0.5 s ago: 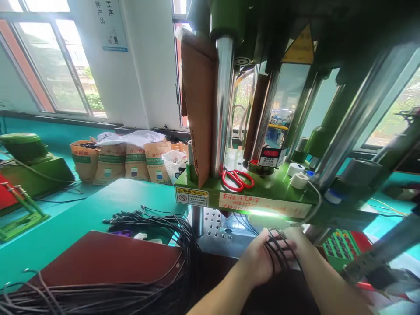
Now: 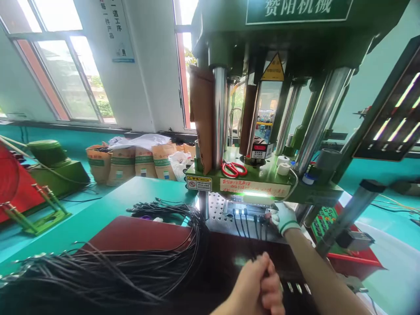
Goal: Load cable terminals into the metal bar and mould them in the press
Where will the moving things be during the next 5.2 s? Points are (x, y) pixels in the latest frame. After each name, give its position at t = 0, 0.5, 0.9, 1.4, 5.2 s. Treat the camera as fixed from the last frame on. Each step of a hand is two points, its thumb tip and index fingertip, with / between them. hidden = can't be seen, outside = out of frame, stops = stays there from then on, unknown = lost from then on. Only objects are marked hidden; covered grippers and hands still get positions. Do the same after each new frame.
metal terminal bar: (251, 207) (261, 224) (259, 232) hidden hidden
bunch of black cables: (299, 299) (299, 299) (299, 299) outside (258, 223)
bunch of black cables: (253, 238) (144, 206) (170, 210) hidden hidden
left hand: (267, 252)/(269, 272) (149, 192)/(152, 201) (178, 199)/(178, 209) outside/(255, 313) (239, 204)/(241, 204)
right hand: (273, 198)/(269, 203) (288, 224)/(287, 225) (289, 244)/(283, 241) (319, 286)/(300, 276) (254, 204)/(256, 203)

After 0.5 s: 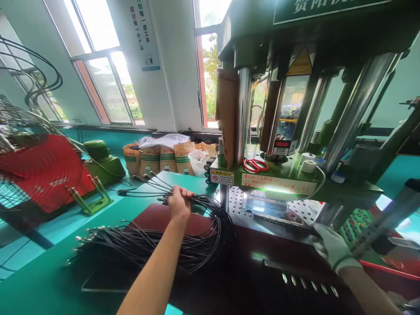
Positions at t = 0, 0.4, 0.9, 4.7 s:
metal terminal bar: (299, 271) (299, 271) (309, 270) hidden
bunch of black cables: (308, 298) (308, 298) (319, 310) (281, 219)
bunch of black cables: (176, 194) (194, 202) hidden hidden
left hand: (180, 184)/(182, 191) (201, 192)/(201, 201) outside/(280, 299) (259, 201)/(261, 201)
right hand: (313, 224)/(312, 225) (314, 245)/(307, 242) (349, 292)/(327, 279) (274, 201)/(276, 201)

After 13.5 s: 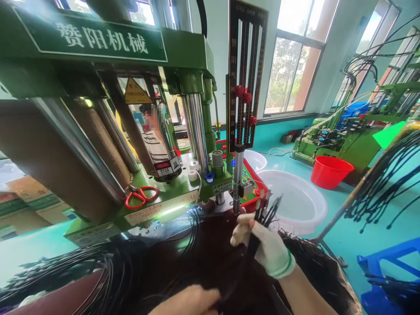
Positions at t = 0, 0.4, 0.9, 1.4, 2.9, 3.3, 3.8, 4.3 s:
metal terminal bar: hidden hidden hidden hidden (211, 229) (226, 233) (226, 235) (229, 233)
bunch of black cables: (253, 240) (227, 284) (230, 279) (219, 255) (198, 266) (208, 264) (220, 267) (210, 257)
left hand: (218, 296)/(214, 306) (228, 313)/outside (236, 288)/(245, 304) (229, 265)/(234, 275) (205, 257)/(209, 265) (216, 254)/(217, 262) (231, 265)/(229, 273) (219, 250)/(219, 258)
right hand: (253, 221)/(244, 220) (221, 311)/(204, 309) (239, 226)/(225, 220) (249, 218)/(246, 202) (218, 234)/(213, 228) (235, 251)/(236, 257) (238, 248)/(229, 249) (239, 246)/(233, 236)

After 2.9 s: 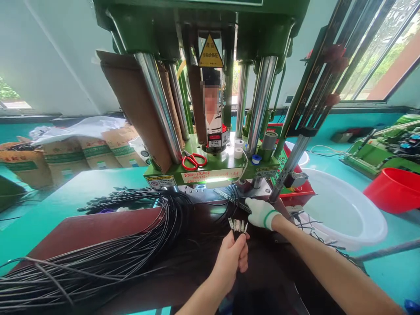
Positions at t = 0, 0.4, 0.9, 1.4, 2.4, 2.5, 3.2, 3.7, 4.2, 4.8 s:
metal terminal bar: (245, 208) (265, 217) (265, 219) (267, 218) (259, 214) (259, 213) (255, 218) stops
bunch of black cables: (238, 234) (245, 237) (256, 243) (247, 232) (252, 235) (248, 232) (246, 230) (238, 223) (244, 227) (239, 224)
left hand: (247, 230)/(247, 237) (257, 231)/(254, 238) (268, 247)/(265, 252) (258, 229)/(255, 236) (261, 231)/(259, 243) (256, 226)/(256, 238) (259, 229)/(252, 236) (248, 217)/(247, 225) (254, 222)/(250, 232) (246, 216)/(246, 226)
right hand: (252, 215)/(247, 208) (273, 236)/(272, 242) (278, 235)/(265, 232) (279, 234)/(270, 222) (274, 237)/(266, 224) (275, 235)/(268, 223) (271, 239)/(263, 225) (275, 235)/(267, 224) stops

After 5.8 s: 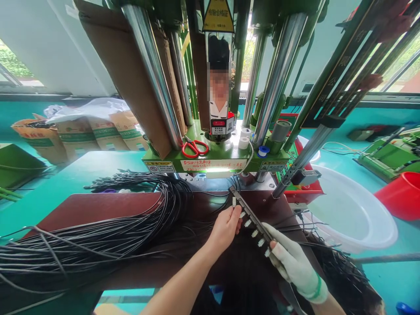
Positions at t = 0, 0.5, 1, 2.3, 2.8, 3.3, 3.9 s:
metal terminal bar: (254, 219) (254, 218) (252, 219) (255, 225) (272, 279) (276, 242) (267, 225)
bunch of black cables: (245, 238) (244, 239) (243, 240) (244, 250) outside (256, 268) (254, 244)
left hand: (241, 206)/(240, 221) (234, 207)/(227, 227) (240, 214)/(230, 233) (232, 211)/(231, 237) outside (258, 238)/(265, 238) (239, 247)/(247, 231)
right hand: (272, 240)/(263, 225) (276, 238)/(265, 225) (275, 238)/(262, 226) (280, 254)/(267, 235) outside/(295, 294) (313, 289)/(288, 254) (287, 248)/(278, 229)

